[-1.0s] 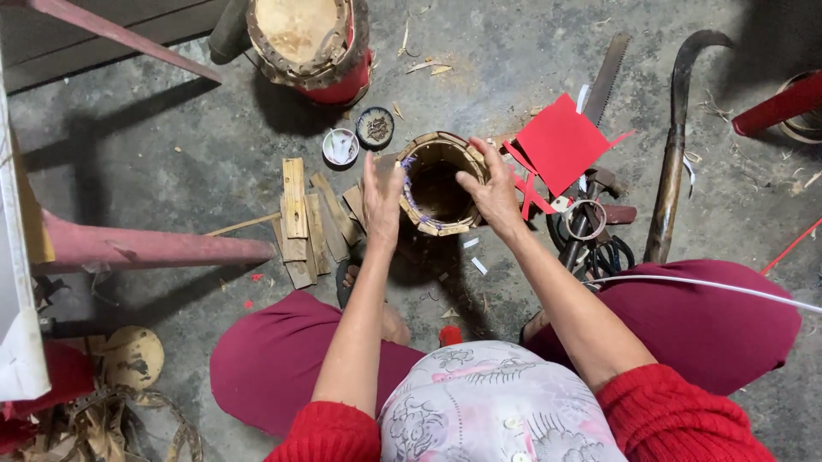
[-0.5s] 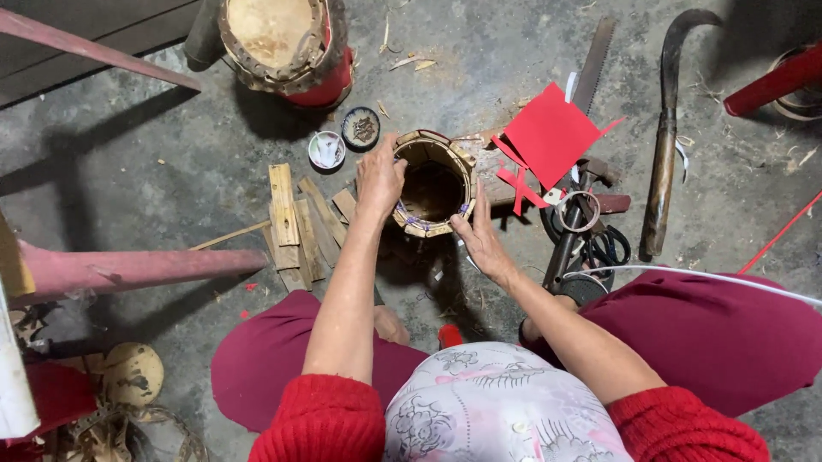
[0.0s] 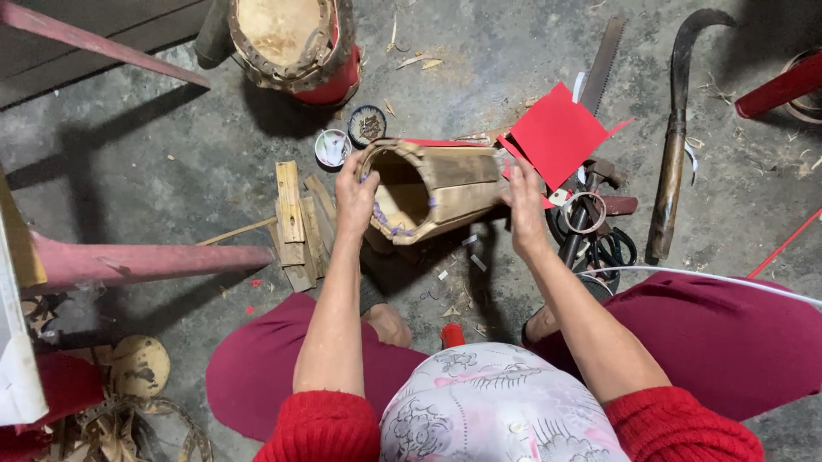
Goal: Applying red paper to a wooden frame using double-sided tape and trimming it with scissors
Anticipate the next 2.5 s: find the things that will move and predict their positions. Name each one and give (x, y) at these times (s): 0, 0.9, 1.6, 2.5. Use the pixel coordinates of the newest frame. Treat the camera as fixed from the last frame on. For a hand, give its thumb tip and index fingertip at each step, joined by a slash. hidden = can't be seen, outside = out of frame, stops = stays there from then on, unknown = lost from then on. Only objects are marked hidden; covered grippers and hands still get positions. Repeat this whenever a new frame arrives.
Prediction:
red paper sheet: (557, 135) (557, 135) (557, 135) (533, 126)
left hand: (377, 177)/(375, 152) (404, 198)/(392, 189) (404, 201)/(390, 185) (382, 209)/(379, 205)
right hand: (516, 168)/(518, 155) (496, 163)/(494, 178) (577, 168)/(580, 169) (552, 122)/(558, 119)

